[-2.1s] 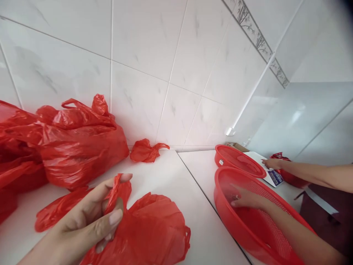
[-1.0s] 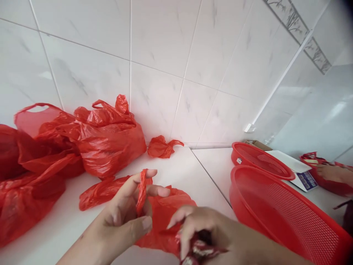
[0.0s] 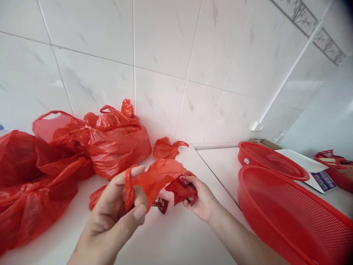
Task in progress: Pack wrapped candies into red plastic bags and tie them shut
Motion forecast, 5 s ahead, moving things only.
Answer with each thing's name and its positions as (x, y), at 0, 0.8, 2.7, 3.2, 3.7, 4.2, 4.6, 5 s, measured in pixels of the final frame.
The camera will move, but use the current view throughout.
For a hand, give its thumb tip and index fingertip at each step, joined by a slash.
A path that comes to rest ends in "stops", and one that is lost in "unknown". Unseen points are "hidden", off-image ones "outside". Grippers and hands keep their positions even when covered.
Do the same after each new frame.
red plastic bag: (161, 179) (160, 192) hidden (166, 192) (164, 191) (156, 175) (139, 243) (135, 241)
handful of wrapped candies: (182, 191) (151, 196) (151, 196) (151, 196) (151, 196) (157, 217) (163, 237) (163, 235)
left hand: (145, 202)/(140, 171) (144, 212)/(149, 183) unknown
right hand: (184, 176)/(184, 180) (174, 181)/(171, 176) unknown

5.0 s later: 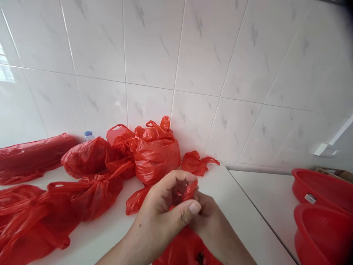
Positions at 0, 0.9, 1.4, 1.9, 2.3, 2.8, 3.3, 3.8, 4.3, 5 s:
red plastic bag: (185, 249) (198, 227) (199, 227) (202, 232) (175, 240) (41, 179) (47, 184) stops
red plastic bag: (139, 200) (139, 200) (139, 200) (139, 200) (139, 200) (139, 200) (167, 198) (179, 195) (185, 197) (185, 203)
handful of wrapped candies: (200, 258) (198, 229) hidden hidden hidden hidden hidden hidden hidden hidden
left hand: (195, 197)/(192, 183) (193, 187)/(190, 194) (183, 220)/(180, 228) outside/(201, 210) (161, 233)/(174, 230) (24, 169)/(27, 159) (150, 211)/(155, 200) (163, 213)/(168, 196) (166, 207)/(160, 212) (171, 218)/(162, 217)
right hand: (176, 205)/(181, 209) (204, 189)/(196, 180) (204, 181)/(200, 179) (213, 185)/(210, 183) (209, 188)/(208, 184) (198, 191)/(197, 188) (166, 220)/(165, 220) (196, 216)/(189, 209) (215, 197)/(209, 191) (185, 218)/(177, 219)

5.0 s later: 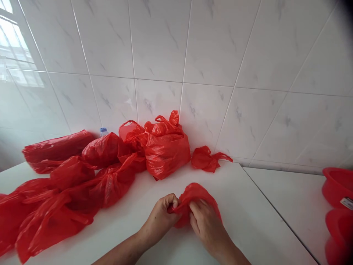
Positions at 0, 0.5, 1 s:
left hand: (182, 211)/(172, 209) (160, 192)/(164, 190) unknown
right hand: (196, 213)/(187, 213) (199, 209)/(199, 216) unknown

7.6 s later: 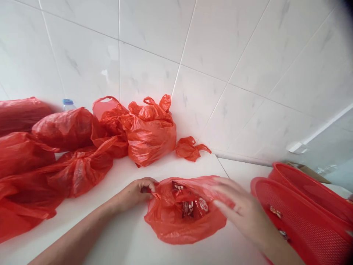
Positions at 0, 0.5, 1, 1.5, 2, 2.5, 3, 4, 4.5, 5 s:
red plastic bag: (186, 211) (190, 211) (191, 210) (190, 209) (185, 211) (207, 203) (211, 193) (204, 196) (199, 198) (197, 197)
handful of wrapped candies: (190, 204) (190, 204) (190, 204) (190, 204) (190, 204) (190, 192) (196, 189) (191, 198) (192, 194) hidden
few wrapped candies: (280, 223) (278, 216) (277, 209) (276, 204) (211, 202) hidden hidden hidden hidden hidden
left hand: (156, 197)/(155, 198) (158, 194)/(155, 196) (159, 194)/(156, 196) (159, 191)/(156, 195) (158, 189)/(154, 191) (169, 156)/(163, 161) (191, 140)/(191, 141) (181, 167)/(178, 174) (180, 174)/(178, 178) (168, 210)/(170, 223)

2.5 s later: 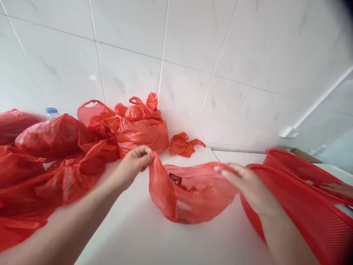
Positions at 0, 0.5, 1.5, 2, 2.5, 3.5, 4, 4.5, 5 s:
red plastic bag: (190, 193) (188, 182) (187, 182) (189, 187) (190, 188) (99, 192) (72, 203) (88, 194) (88, 194)
red plastic bag: hidden hidden hidden hidden hidden (184, 146) (184, 146) (184, 165) (183, 179)
left hand: (156, 153)/(151, 158) (173, 135)/(172, 136) (168, 163)/(165, 170) (169, 170)/(167, 174) (159, 205)/(160, 217) (64, 204)/(94, 192) (79, 208)/(89, 200) (173, 184)/(173, 168) (163, 176)/(166, 176)
right hand: (222, 170)/(224, 178) (231, 139)/(215, 141) (184, 163)/(170, 172) (181, 169)/(171, 168) (190, 161)/(185, 160) (193, 166)/(192, 164) (184, 160)/(188, 150) (179, 185)/(178, 185) (193, 178)/(199, 186)

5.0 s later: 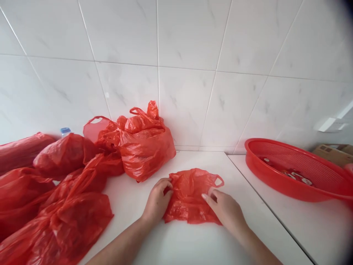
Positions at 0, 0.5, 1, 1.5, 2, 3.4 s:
red plastic bag: (192, 196) (191, 186) (195, 210) (192, 195) (192, 204) (193, 216)
left hand: (168, 192)/(172, 192) (161, 180)/(163, 174) (189, 205)/(185, 205) unknown
right hand: (205, 193)/(212, 204) (205, 190)/(201, 188) (198, 199)/(195, 198) (220, 184)/(212, 192) (225, 180)/(225, 176) (257, 174)/(259, 162)

